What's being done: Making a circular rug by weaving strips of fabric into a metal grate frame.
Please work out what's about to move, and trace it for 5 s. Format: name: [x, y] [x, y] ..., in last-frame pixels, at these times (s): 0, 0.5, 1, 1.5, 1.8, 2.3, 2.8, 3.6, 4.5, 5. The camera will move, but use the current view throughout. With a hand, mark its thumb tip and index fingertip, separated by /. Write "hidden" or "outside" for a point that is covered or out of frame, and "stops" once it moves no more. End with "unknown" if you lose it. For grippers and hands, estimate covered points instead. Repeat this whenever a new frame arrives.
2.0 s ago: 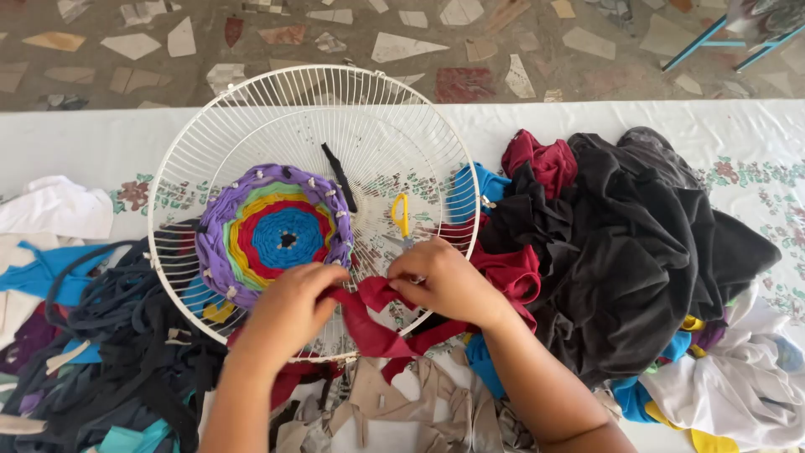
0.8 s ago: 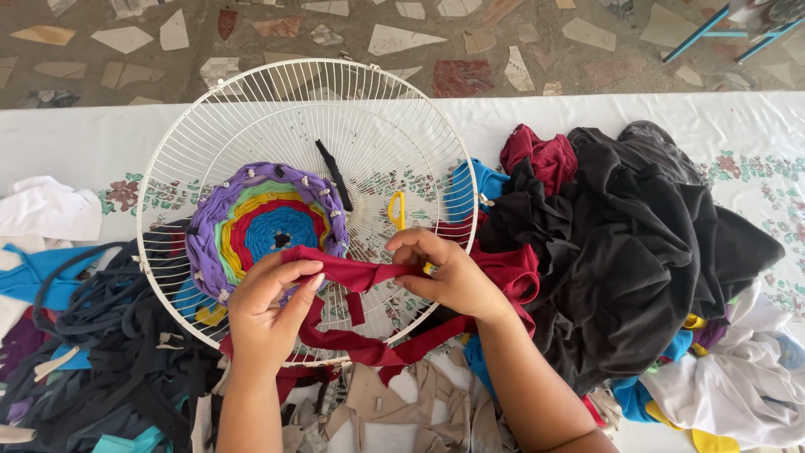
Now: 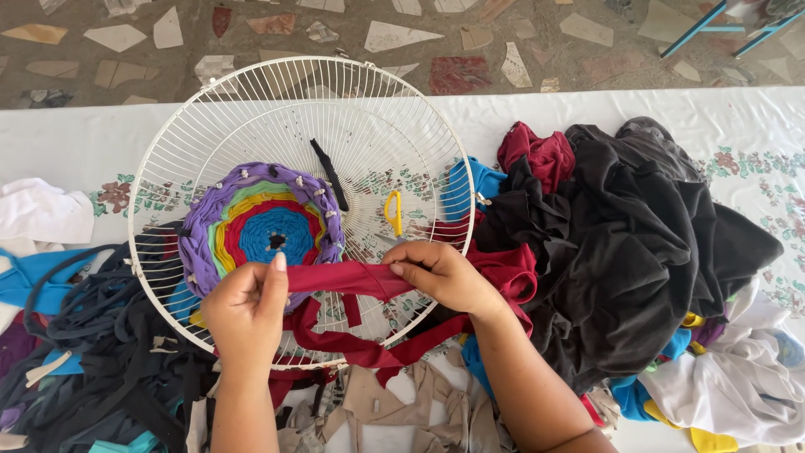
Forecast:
long dark red fabric strip: [342, 279] [345, 306] [387, 329] [394, 315] [394, 319] [375, 308] [362, 308] [361, 314] [385, 321] [398, 318]
yellow-handled scissors: [396, 233] [396, 233] [396, 233] [396, 233] [396, 233] [396, 233] [411, 223] [349, 266] [420, 227] [437, 217]
left hand: [284, 262]/[281, 282] [287, 257]/[286, 261] [377, 288]/[382, 260] [366, 281]/[370, 270] [377, 293]/[377, 287] [357, 273]/[361, 266] [336, 270]/[346, 262] [332, 279]/[342, 261] [384, 296]/[383, 287] [397, 299]/[393, 272]
right hand: [395, 271]/[385, 267] [391, 321]/[385, 318] [373, 308]/[368, 290] [388, 285]/[389, 273] [386, 287]/[388, 281] [420, 250]/[419, 237] [451, 251]/[434, 239] [383, 300]/[394, 310] [393, 286]/[388, 240] [398, 267]/[403, 224]

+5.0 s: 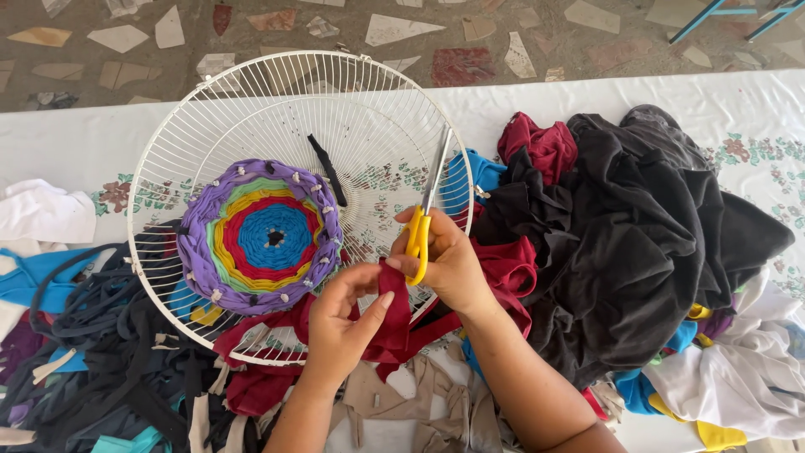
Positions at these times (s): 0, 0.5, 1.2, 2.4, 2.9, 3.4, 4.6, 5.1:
long dark red fabric strip: [392, 317] [395, 291] [402, 296] [390, 313] [358, 311] [361, 315] [362, 315] [360, 323]
yellow-handled scissors: [423, 216] [455, 201] [445, 214] [423, 241] [418, 271] [408, 275] [411, 277] [415, 281]
left hand: [391, 298]/[387, 271] [381, 289]/[384, 261] [406, 296]/[412, 279] [389, 289]/[387, 268] [347, 273]/[332, 240] [357, 280]/[343, 245] [356, 280]/[342, 248] [358, 288]/[346, 254]
right hand: [391, 266]/[396, 222] [418, 243]/[429, 202] [410, 262]/[417, 216] [424, 278]/[413, 228] [443, 313]/[419, 271] [433, 299]/[413, 271] [433, 302]/[414, 276] [437, 302]/[417, 279]

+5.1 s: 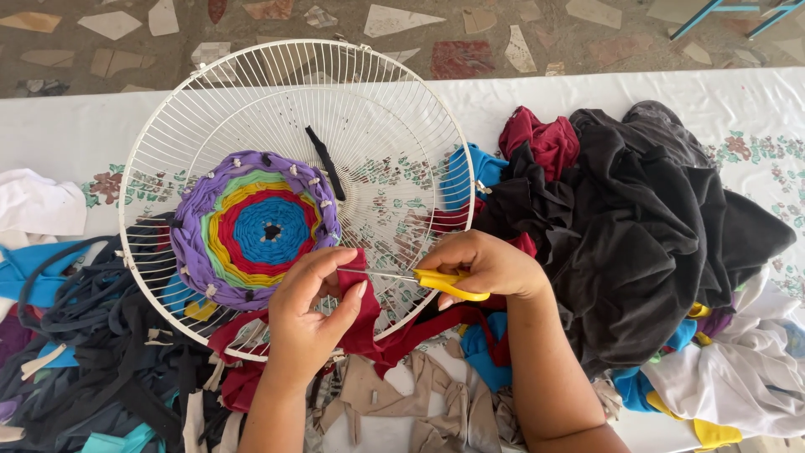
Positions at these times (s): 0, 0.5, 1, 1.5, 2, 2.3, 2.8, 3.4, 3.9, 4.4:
long dark red fabric strip: [361, 321] [363, 330] [368, 339] [372, 348] [375, 352] [377, 353] [308, 325] [396, 341] [370, 327] [393, 342]
yellow-handled scissors: [419, 279] [425, 288] [429, 292] [430, 297] [426, 300] [425, 302] [442, 221] [448, 225] [419, 228] [396, 241]
short dark red fabric offcut: hidden hidden hidden hidden hidden hidden [423, 324] [449, 355] stops
left hand: [360, 285]/[348, 251] [366, 304]/[363, 265] [371, 309]/[371, 269] [380, 329]/[385, 288] [383, 333]/[393, 289] [385, 334]/[397, 291] [431, 338]/[463, 293] [434, 275]/[445, 230] [373, 290]/[369, 280] [396, 352]/[398, 340]
right hand: [440, 301]/[419, 276] [449, 315]/[424, 283] [453, 319]/[426, 287] [459, 325]/[427, 295] [461, 325]/[426, 302] [459, 330]/[425, 302] [462, 258]/[429, 236] [425, 264]/[423, 231] [414, 255]/[416, 211] [411, 257]/[417, 253]

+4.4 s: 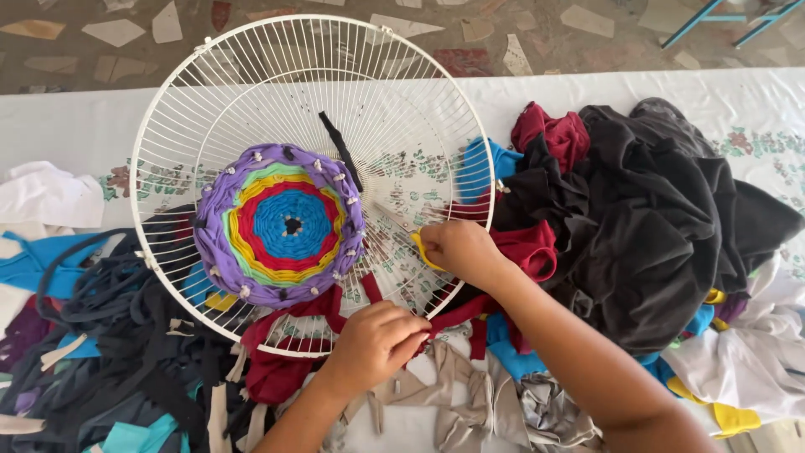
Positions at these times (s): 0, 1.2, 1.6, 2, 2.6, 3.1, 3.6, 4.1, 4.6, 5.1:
long dark red fabric strip: [421, 330] [373, 327] [373, 332] [381, 286] [388, 252] [364, 249] [368, 231] [357, 237] [336, 250] [379, 248]
yellow-handled scissors: [413, 235] hidden [365, 203] stops
round multicolored woven rug: [279, 226] [233, 244] [275, 401] stops
left hand: [425, 340]/[427, 327] [506, 405]/[499, 395] [490, 400]/[495, 391] [369, 239]/[359, 233] [355, 219]/[363, 208] [331, 223]/[352, 215] [335, 216]/[348, 205] [312, 223]/[317, 208] [304, 215]/[311, 205] [374, 227]/[371, 215]
right hand: [430, 249]/[436, 246] [341, 219]/[312, 180] [305, 324]/[266, 301] [404, 218]/[387, 208] [394, 251]/[380, 231] [376, 267]/[367, 257] [380, 242]/[385, 216] [375, 243]/[370, 236] [354, 272]/[354, 257] [383, 243]/[386, 228]

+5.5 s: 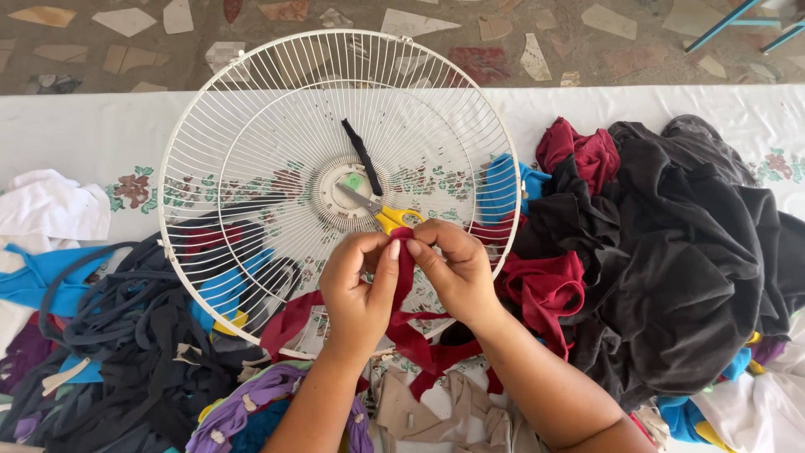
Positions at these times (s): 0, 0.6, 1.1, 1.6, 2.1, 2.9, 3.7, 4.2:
long dark red fabric strip: [401, 287] [404, 290] [387, 293] [384, 294] [392, 288] [419, 272] [410, 271] [407, 280]
left hand: [395, 245]/[387, 241] [408, 253]/[401, 249] [385, 245]/[384, 231] [374, 241]/[377, 244] [383, 244]/[389, 236] [410, 258]/[412, 244] [396, 250]/[392, 241] [398, 251]/[390, 241]
right hand: [412, 248]/[410, 245] [423, 239]/[418, 246] [388, 275]/[378, 262] [382, 281]/[376, 275] [396, 262]/[393, 247] [427, 232]/[426, 228] [419, 243]/[423, 237] [409, 250]/[418, 247]

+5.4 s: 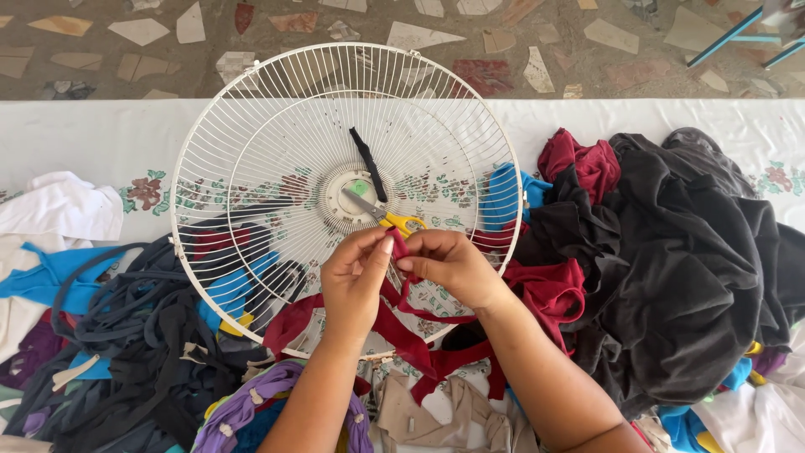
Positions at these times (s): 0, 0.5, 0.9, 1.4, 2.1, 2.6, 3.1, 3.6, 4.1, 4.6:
long dark red fabric strip: [396, 287] [414, 283] [414, 280] [392, 286] [387, 296] [390, 294] [391, 293] [390, 293] [393, 294] [398, 291]
yellow-handled scissors: [382, 215] [382, 215] [382, 215] [384, 226] [433, 266] [429, 262] [431, 263] [432, 265] [437, 267] [511, 216]
left hand: [387, 246]/[388, 232] [411, 258]/[413, 244] [408, 263]/[410, 251] [379, 240]/[381, 229] [388, 242]/[394, 233] [390, 244]/[394, 238] [390, 243]/[395, 236] [386, 243]/[391, 236] [393, 246]/[397, 239] [395, 248]/[398, 246]
right hand: [405, 262]/[396, 254] [416, 248]/[420, 241] [425, 244]/[424, 246] [407, 243]/[393, 224] [444, 301]/[444, 258] [445, 295]/[444, 253] [442, 293]/[446, 260] [439, 297]/[447, 264] [438, 300]/[450, 265] [495, 241]/[521, 238]

